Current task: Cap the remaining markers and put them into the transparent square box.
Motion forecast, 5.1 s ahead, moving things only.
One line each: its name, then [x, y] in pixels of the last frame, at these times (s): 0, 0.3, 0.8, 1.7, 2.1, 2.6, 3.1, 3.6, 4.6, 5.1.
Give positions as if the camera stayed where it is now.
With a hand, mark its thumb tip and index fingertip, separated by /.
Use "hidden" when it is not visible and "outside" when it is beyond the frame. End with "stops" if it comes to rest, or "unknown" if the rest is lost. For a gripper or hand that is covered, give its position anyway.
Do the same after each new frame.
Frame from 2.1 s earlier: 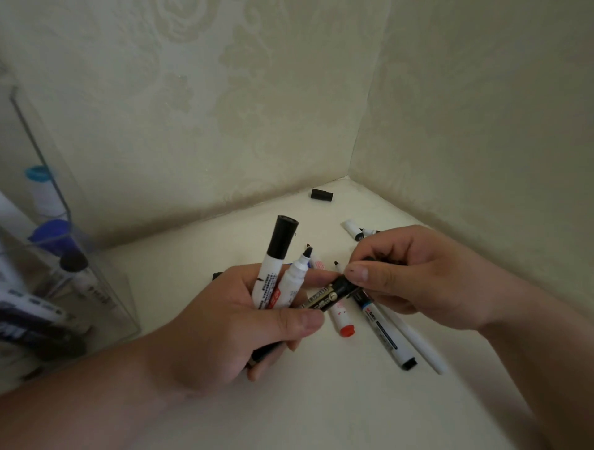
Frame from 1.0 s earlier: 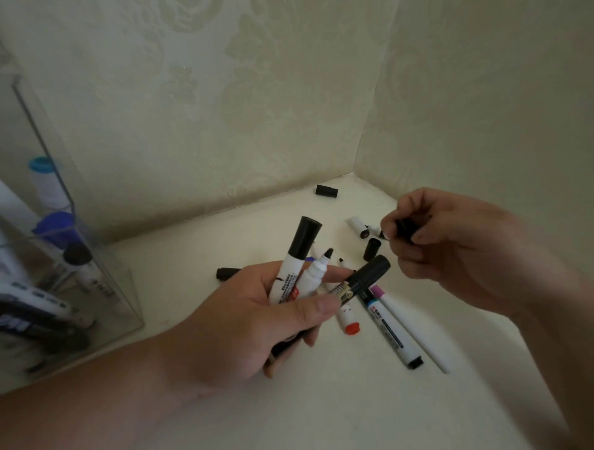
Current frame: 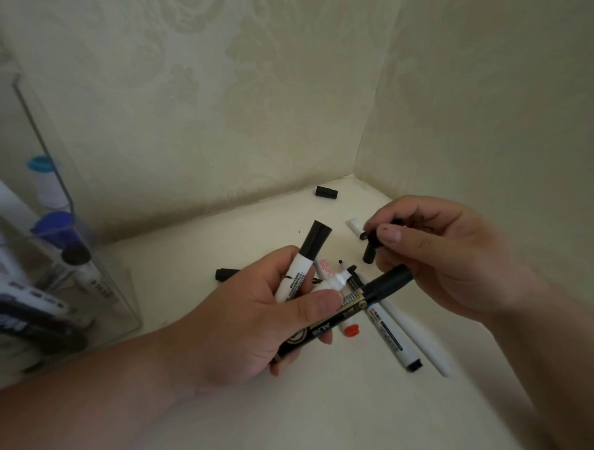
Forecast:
white marker with black cap: [299, 267] [302, 271] [309, 276] [255, 254] [246, 247] [289, 278] [285, 270] [278, 267] [292, 280] [271, 269]
white marker with red logo: [325, 288] [327, 291] [327, 298] [275, 248] [265, 237] [306, 290] [302, 277] [294, 276] [306, 292] [291, 277]
black marker with gold label: [332, 317] [336, 324] [336, 332] [292, 256] [280, 250] [328, 294] [322, 289] [315, 283] [328, 296] [311, 291]
short black cap: [381, 236] [371, 256] [358, 282] [411, 254] [399, 265] stops
long black cap: [326, 192] [326, 192] [326, 192] [326, 192] [326, 192] [326, 192] [324, 189] [340, 174] [335, 264] [407, 252]
black cap with clip: [388, 283] [390, 291] [383, 307] [322, 206] [303, 195] [367, 258] [364, 256] [351, 250] [365, 262] [356, 251]
left hand: [339, 292]/[324, 299] [346, 298]/[325, 301] [345, 303]/[340, 295] [300, 246]/[292, 275] [284, 226]/[290, 253] [324, 316]/[335, 292] [323, 292]/[339, 285] [324, 292]/[334, 273] [328, 306]/[326, 308] [316, 296]/[331, 267]
right hand: [392, 236]/[370, 230] [390, 257]/[366, 245] [366, 285]/[349, 268] [403, 253]/[412, 252] [387, 275]/[395, 262] [365, 246]/[367, 237] [329, 188]/[322, 177] [359, 173]/[366, 155] [352, 268]/[346, 239] [365, 236]/[373, 253]

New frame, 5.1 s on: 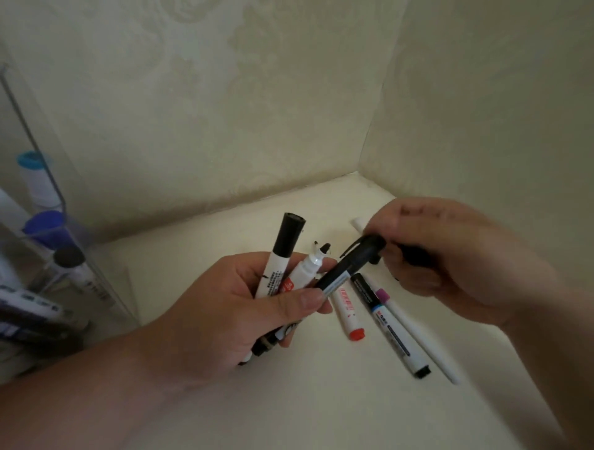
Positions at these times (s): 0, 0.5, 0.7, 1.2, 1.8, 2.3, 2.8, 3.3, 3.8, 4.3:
white marker with black cap: [274, 272] [290, 277] [295, 282] [303, 284] [268, 271] [263, 271] [227, 254] [173, 216] [262, 278] [249, 269]
white marker with red logo: [295, 280] [306, 288] [311, 291] [313, 297] [287, 267] [285, 271] [248, 246] [194, 210] [288, 274] [275, 265]
black marker with gold label: [316, 295] [329, 298] [332, 299] [338, 303] [306, 281] [304, 273] [266, 251] [215, 216] [298, 297] [287, 290]
long black cap: [418, 255] [409, 231] [403, 254] [385, 271] [512, 207] [456, 238] [463, 240] [471, 223] [408, 192] [374, 162]
black cap with clip: [362, 252] [370, 242] [356, 259] [346, 280] [460, 172] [426, 251] [423, 256] stops
white cap with black end: [358, 225] [358, 225] [358, 225] [358, 225] [358, 225] [358, 225] [358, 225] [358, 225] [358, 225] [345, 178]
left hand: [322, 300]/[336, 269] [338, 309]/[337, 305] [333, 315]/[329, 317] [339, 314]/[329, 317] [323, 274]/[328, 260] [314, 291]/[320, 267] [276, 252]/[283, 234] [218, 194]/[237, 200] [316, 278]/[327, 297] [303, 275]/[321, 280]
right hand: [373, 238]/[380, 255] [380, 247]/[364, 238] [361, 252]/[347, 256] [342, 265]/[339, 284] [462, 165]/[458, 177] [414, 254]/[421, 253] [409, 257]/[416, 251] [419, 231]/[426, 234] [369, 210]/[387, 215] [338, 177]/[347, 183]

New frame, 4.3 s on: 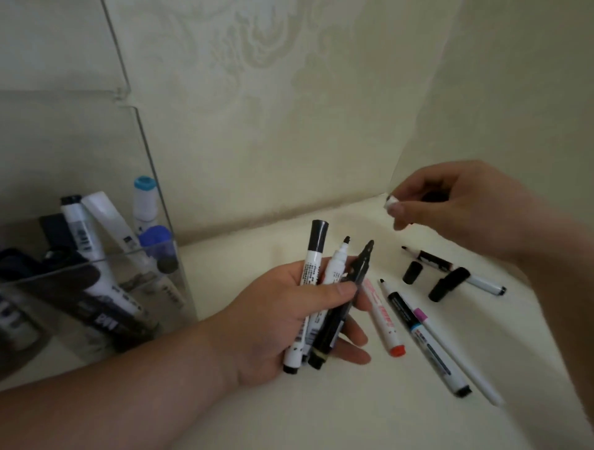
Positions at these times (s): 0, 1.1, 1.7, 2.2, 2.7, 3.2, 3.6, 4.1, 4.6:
white marker with black cap: [307, 283] [328, 301] [297, 294] [285, 288] [298, 282] [247, 203] outside [99, 241] [99, 241]
white marker with red logo: [330, 280] [350, 311] [319, 297] [312, 291] [323, 288] [261, 187] [179, 209] [27, 250] hidden
black marker with gold label: [342, 304] [355, 345] [340, 289] [344, 286] [371, 257] [334, 281] [213, 263] [309, 233] [321, 274]
long black cap: [434, 197] [421, 266] [407, 255] [396, 247] [428, 222] [408, 240] [316, 193] [379, 210] [475, 221]
white cap with black end: [393, 204] [385, 287] [340, 242] [335, 237] [339, 239] [247, 92] hidden hidden hidden
left hand: [358, 291]/[372, 296] [377, 329]/[378, 340] [345, 278]/[363, 283] [331, 268]/[370, 276] [349, 276]/[362, 261] [267, 208]/[273, 195] [44, 41]/outside [336, 242]/[325, 173] [340, 255]/[345, 254]
right hand: [386, 203]/[393, 208] [377, 296]/[372, 296] [361, 283]/[367, 280] [355, 266]/[345, 272] [376, 234]/[379, 241] [325, 251]/[336, 253] [209, 232]/[243, 235] [290, 225]/[316, 241] [458, 212]/[453, 198]

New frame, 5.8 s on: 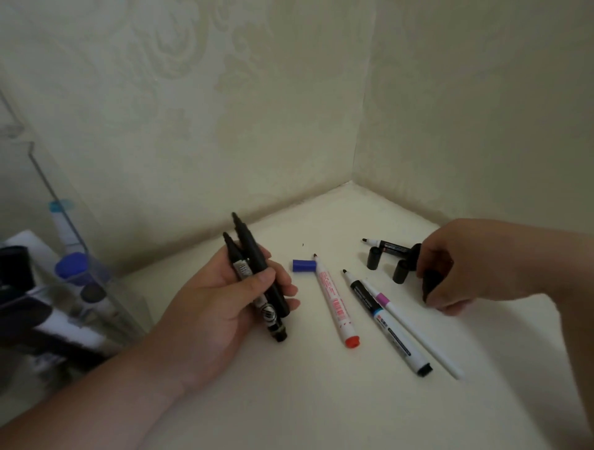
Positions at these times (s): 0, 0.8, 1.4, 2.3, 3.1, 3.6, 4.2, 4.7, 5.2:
black marker with gold label: [254, 288] [266, 288] [257, 284] [276, 299] [278, 296] [279, 299] [291, 304] [286, 305] [266, 305]
all-black marker: [260, 264] [285, 282] [273, 281] [292, 295] [294, 294] [297, 296] [311, 300] [305, 300] [290, 298]
black and white marker with blue band: [387, 324] [387, 324] [375, 307] [308, 292] [310, 289] [315, 293] [327, 302] [320, 303] [309, 308]
long black cap: [431, 284] [405, 287] stops
black cap with clip: [414, 256] [414, 256] [414, 256] hidden [414, 254] [371, 207] [354, 214] [334, 245] [336, 243]
left hand: [273, 278]/[275, 261] [294, 297]/[308, 289] [280, 286]/[286, 279] [320, 310]/[324, 285] [312, 317]/[326, 300] [318, 315]/[332, 298] [323, 323]/[333, 316] [318, 330]/[326, 326] [323, 322]/[318, 324]
right hand: [433, 307]/[425, 287] [436, 214]/[458, 219] [379, 307]/[401, 305] [363, 250]/[368, 246] [415, 251]/[406, 250] [383, 189]/[377, 183] [366, 197]/[366, 178] [343, 259]/[336, 228] [341, 251]/[343, 231]

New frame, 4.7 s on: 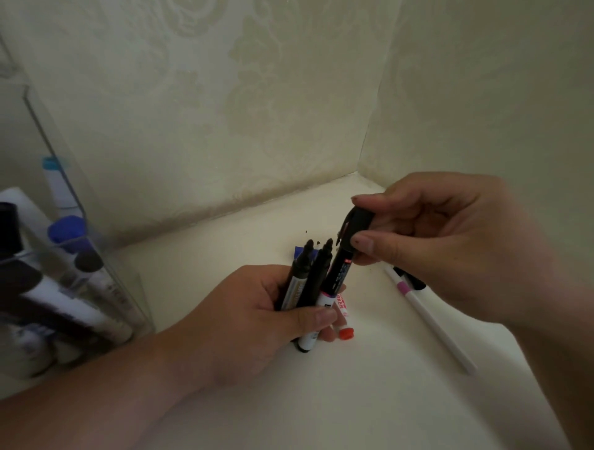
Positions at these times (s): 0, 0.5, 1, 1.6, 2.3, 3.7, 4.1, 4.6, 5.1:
black marker with gold label: [293, 289] [273, 288] [256, 278] [269, 277] [269, 278] [258, 273] [258, 270] [275, 282] [276, 286]
all-black marker: [313, 286] [298, 283] [285, 275] [288, 277] [288, 275] [273, 266] [276, 266] [295, 283] [298, 283]
black and white marker with blue band: [329, 290] [319, 295] [311, 297] [320, 300] [306, 302] [286, 260] [290, 257] [316, 275] [317, 280]
black and white marker: [425, 244] [425, 244] [425, 244] [425, 244] [425, 244] [349, 232] [308, 267] [326, 297] [319, 314]
black cap with clip: [355, 229] [353, 229] [375, 251] [373, 266] [435, 202] [378, 220] [332, 260] [392, 219] [375, 254]
left hand: [326, 317]/[334, 314] [332, 309]/[326, 312] [313, 304]/[312, 315] [321, 311]/[339, 296] [315, 296]/[340, 273] [306, 262]/[308, 267] [303, 262]/[316, 259] [322, 297]/[336, 301] [340, 303]/[339, 303]
right hand: [363, 244]/[357, 212] [359, 237]/[360, 217] [386, 259]/[369, 238] [369, 289]/[366, 266] [440, 203]/[438, 198] [366, 248]/[364, 233] [307, 273]/[315, 268] [383, 190]/[395, 215] [362, 280]/[350, 273]

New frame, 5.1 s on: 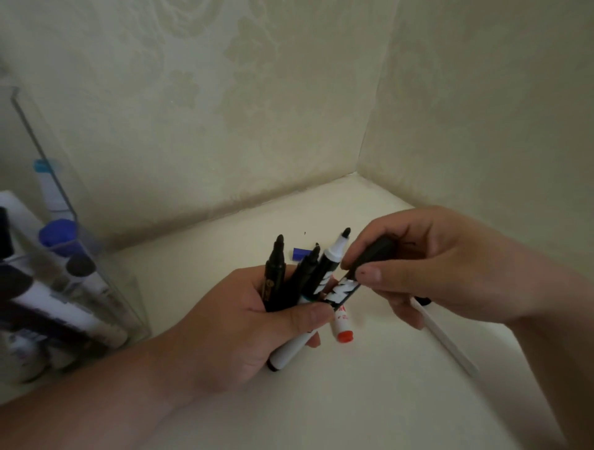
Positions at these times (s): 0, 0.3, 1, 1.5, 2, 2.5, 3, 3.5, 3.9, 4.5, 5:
black marker with gold label: [273, 289] [265, 284] [262, 283] [257, 281] [262, 283] [276, 288] [278, 290] [271, 290] [268, 297] [268, 288] [264, 290]
all-black marker: [295, 286] [287, 282] [281, 281] [276, 278] [280, 279] [296, 284] [299, 285] [294, 286] [289, 292] [286, 278] [288, 281]
black and white marker with blue band: [315, 283] [307, 286] [300, 286] [297, 277] [298, 273] [315, 282] [314, 288] [308, 293] [307, 293] [481, 183] [434, 239]
black and white marker: [317, 317] [312, 319] [307, 316] [305, 302] [312, 288] [324, 307] [323, 312] [322, 312] [320, 317] [313, 288] [314, 288]
long black cap: [422, 301] [422, 301] [422, 301] [422, 301] [431, 288] [377, 192] [341, 230] [323, 235] [331, 238] [524, 126] [451, 169]
black cap with clip: [374, 256] [373, 263] [364, 264] [352, 239] [337, 223] [364, 248] [361, 258] [362, 248] [363, 252] [338, 227] [344, 228]
left hand: [338, 306]/[337, 306] [322, 304]/[320, 321] [324, 320]/[327, 309] [319, 292]/[316, 307] [338, 302]/[328, 271] [331, 309]/[343, 300] [336, 311]/[346, 313] [329, 310]/[340, 311] [332, 313]/[345, 317] [319, 288]/[328, 268] [315, 292]/[335, 268]
right hand: [361, 282]/[349, 276] [379, 278]/[354, 290] [379, 264]/[372, 276] [403, 229]/[409, 224] [418, 291]/[416, 271] [398, 204]/[401, 175] [358, 218]/[367, 205] [339, 245]/[351, 212] [326, 261]/[347, 218] [499, 142]/[515, 107] [466, 134]/[431, 178]

